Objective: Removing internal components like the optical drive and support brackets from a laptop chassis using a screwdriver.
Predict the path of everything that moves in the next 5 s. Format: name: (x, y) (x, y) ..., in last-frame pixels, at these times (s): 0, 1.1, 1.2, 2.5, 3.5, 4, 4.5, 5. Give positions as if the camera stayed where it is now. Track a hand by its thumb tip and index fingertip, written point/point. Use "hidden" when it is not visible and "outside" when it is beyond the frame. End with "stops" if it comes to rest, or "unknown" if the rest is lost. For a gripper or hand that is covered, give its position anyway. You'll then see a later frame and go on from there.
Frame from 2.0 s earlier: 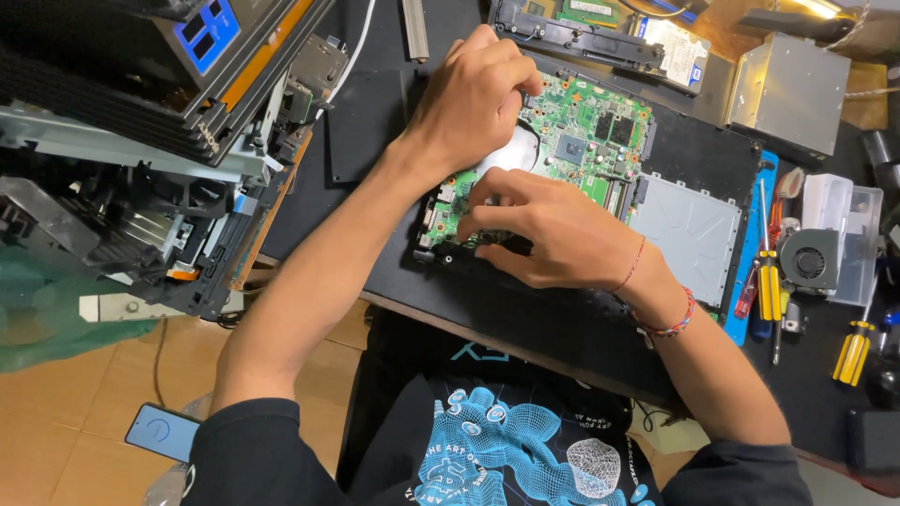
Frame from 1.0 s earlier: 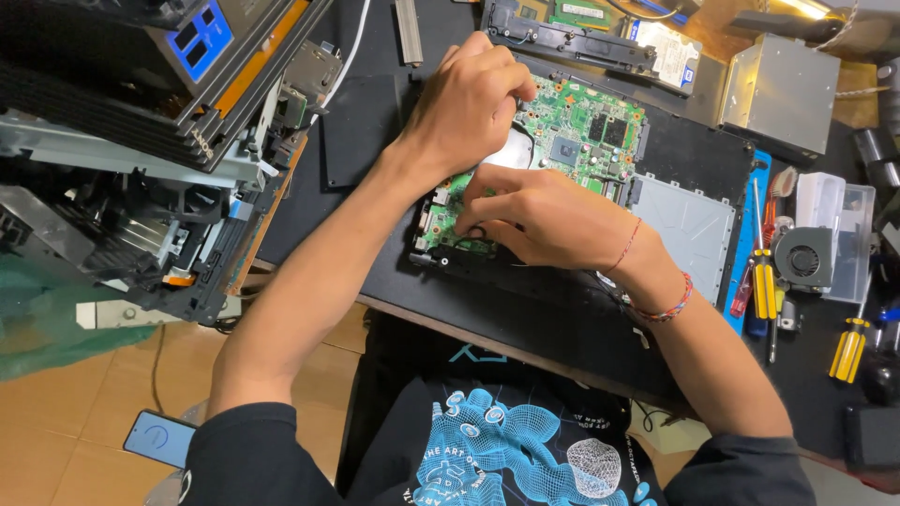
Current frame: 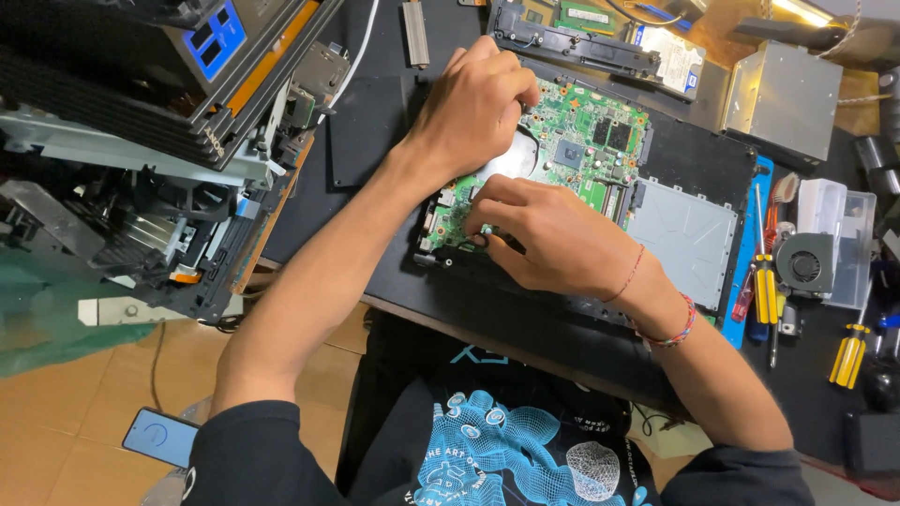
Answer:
right hand: (485, 236)/(475, 239) (495, 247)/(485, 249) (498, 237)/(498, 253) (521, 215)/(500, 237) (491, 248)/(481, 238) (515, 240)/(496, 240) (463, 246)/(438, 229) (472, 266)/(442, 242)

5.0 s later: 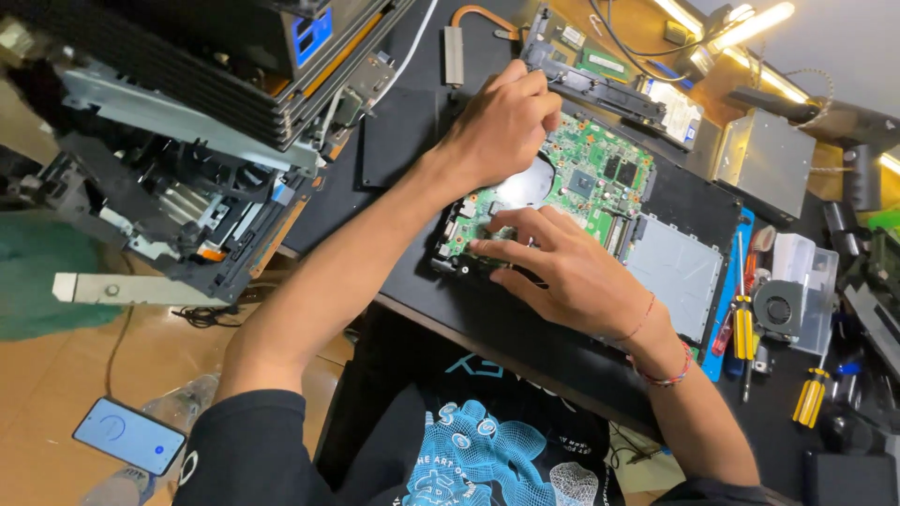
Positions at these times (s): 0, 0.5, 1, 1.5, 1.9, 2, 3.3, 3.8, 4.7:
left hand: (530, 115)/(544, 130) (533, 112)/(546, 129) (553, 139)/(566, 127) (558, 158)/(576, 134) (599, 146)/(608, 126) (606, 143)/(612, 123) (591, 103)/(605, 85) (568, 116)/(592, 86) (553, 126)/(589, 80)
right hand: (495, 274)/(471, 248) (678, 235)/(666, 200) (692, 233)/(667, 202) (707, 233)/(685, 208) (753, 211)/(730, 192) (755, 210)/(735, 192) (727, 201)/(708, 174) (704, 201)/(695, 180) (716, 203)/(697, 180)

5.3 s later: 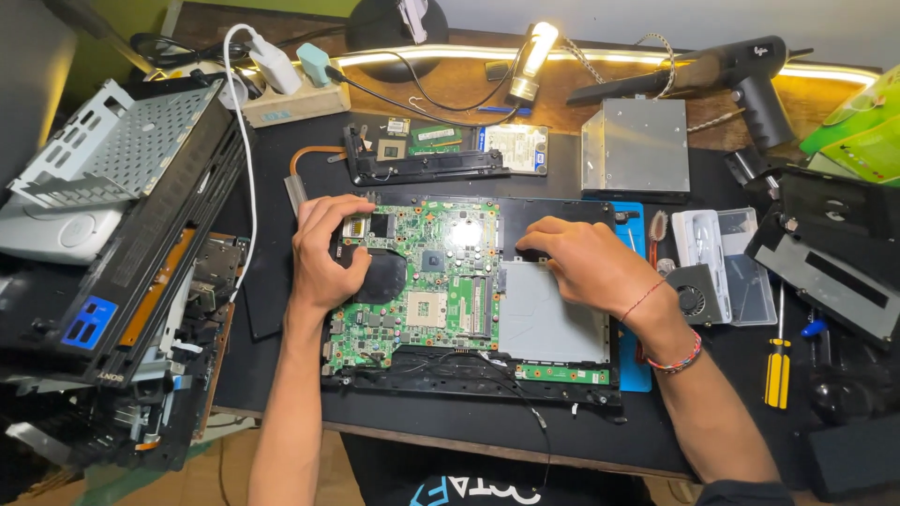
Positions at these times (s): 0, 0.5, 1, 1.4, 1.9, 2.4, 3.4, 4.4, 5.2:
left hand: (365, 251)/(374, 211) (366, 252)/(377, 213) (368, 252)/(376, 221) (367, 250)/(372, 220) (365, 250)/(367, 221) (363, 253)/(365, 221) (374, 259)/(372, 223) (365, 276)/(366, 264) (353, 286)/(366, 267)
right hand: (549, 262)/(523, 250) (551, 269)/(525, 255) (546, 266)/(523, 250) (545, 265)/(525, 245) (520, 257)/(513, 226) (507, 255)/(504, 221) stops

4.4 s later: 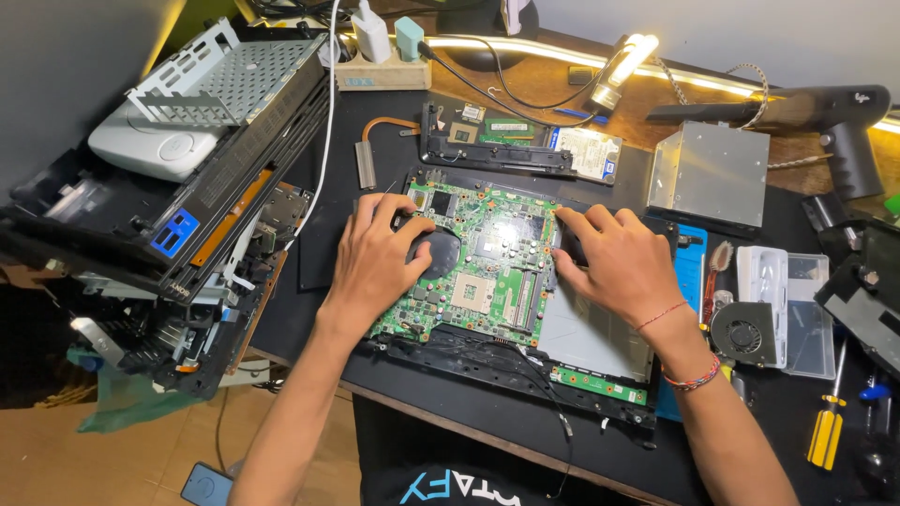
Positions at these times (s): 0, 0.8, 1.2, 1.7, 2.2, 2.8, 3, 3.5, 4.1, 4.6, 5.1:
long black L-shaped plastic bracket: (498, 159) (498, 159) (498, 159) (498, 159) (498, 159) (520, 159) (523, 160) (559, 180) (567, 196) (650, 203) (651, 227)
left hand: (421, 245)/(425, 233) (407, 253)/(422, 237) (401, 252)/(419, 239) (412, 224)/(428, 211) (429, 217)/(436, 204) (444, 150)/(435, 133) (456, 157)/(446, 142) (490, 163)/(489, 170) (524, 195)/(501, 202) (579, 179)/(583, 157) (567, 196)/(571, 185)
right hand: (559, 253)/(563, 217) (559, 252)/(563, 217) (558, 254)/(561, 218) (559, 252)/(561, 217) (561, 253)/(563, 216) (564, 252)/(564, 215) (562, 253)/(563, 216) (591, 218)/(604, 169) (592, 221)/(585, 188) (723, 188)/(727, 166) (778, 214)/(748, 199)

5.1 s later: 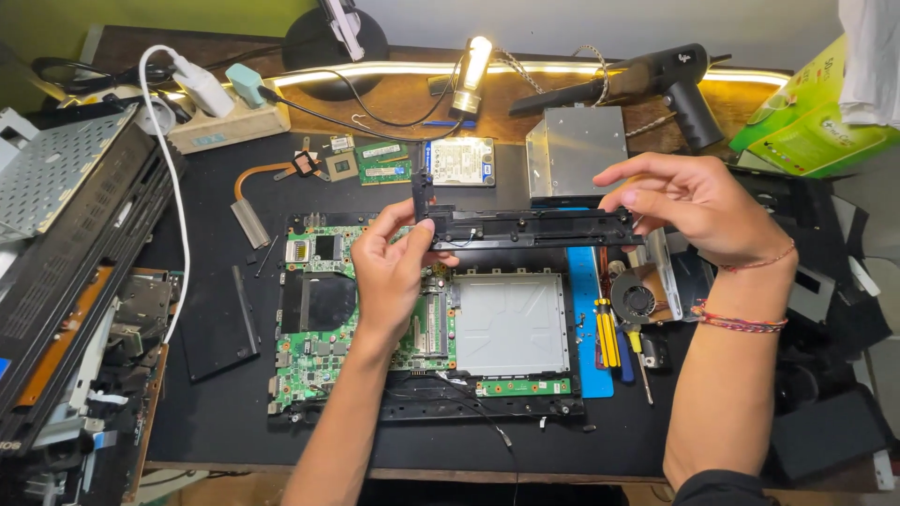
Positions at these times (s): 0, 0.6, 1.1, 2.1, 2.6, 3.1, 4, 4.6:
long black L-shaped plastic bracket: (523, 228) (521, 232) (517, 234) (520, 246) (519, 244) (511, 242) (498, 234) (526, 210)
left hand: (430, 221)/(434, 208) (424, 226)/(431, 215) (426, 227)/(429, 214) (426, 225)/(429, 208) (425, 224)/(429, 213) (424, 226)/(428, 212) (409, 251)/(421, 245) (437, 232)/(430, 247)
right hand: (621, 194)/(596, 183) (620, 221)/(597, 189) (608, 236)/(586, 190) (622, 272)/(597, 215) (618, 273)/(596, 208) (615, 281)/(593, 220) (610, 274)/(592, 236) (619, 172)/(627, 149)

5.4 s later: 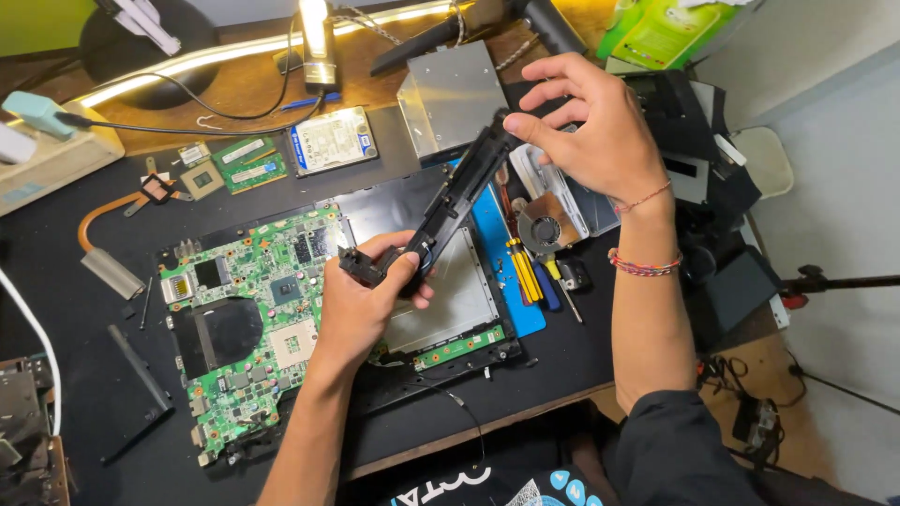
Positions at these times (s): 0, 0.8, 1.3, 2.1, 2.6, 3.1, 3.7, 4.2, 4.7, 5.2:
long black L-shaped plastic bracket: (450, 204) (495, 216) (432, 186) (468, 212) (372, 158) (421, 168) (425, 171) (425, 177) (443, 182) (443, 184)
blue-handled screwdriver: (546, 287) (546, 287) (546, 287) (586, 300) (460, 227) (454, 241) (453, 247) (456, 251) (453, 250) (454, 257)
left hand: (413, 256)/(424, 242) (458, 269)/(465, 254) (409, 248)/(416, 233) (436, 262)/(448, 247) (381, 239)/(371, 210) (382, 238)/(385, 212) (382, 241)/(388, 213) (388, 240)/(390, 212) (394, 244)/(400, 216) (401, 250)/(409, 223)
right hand: (509, 121)/(525, 84) (554, 246)/(555, 248) (552, 261)/(551, 268) (590, 312)/(593, 290) (465, 231)/(449, 223) (445, 238)/(439, 231) (446, 241)/(430, 247) (436, 246)/(438, 237) (443, 235)/(430, 251) (433, 244)/(436, 249)

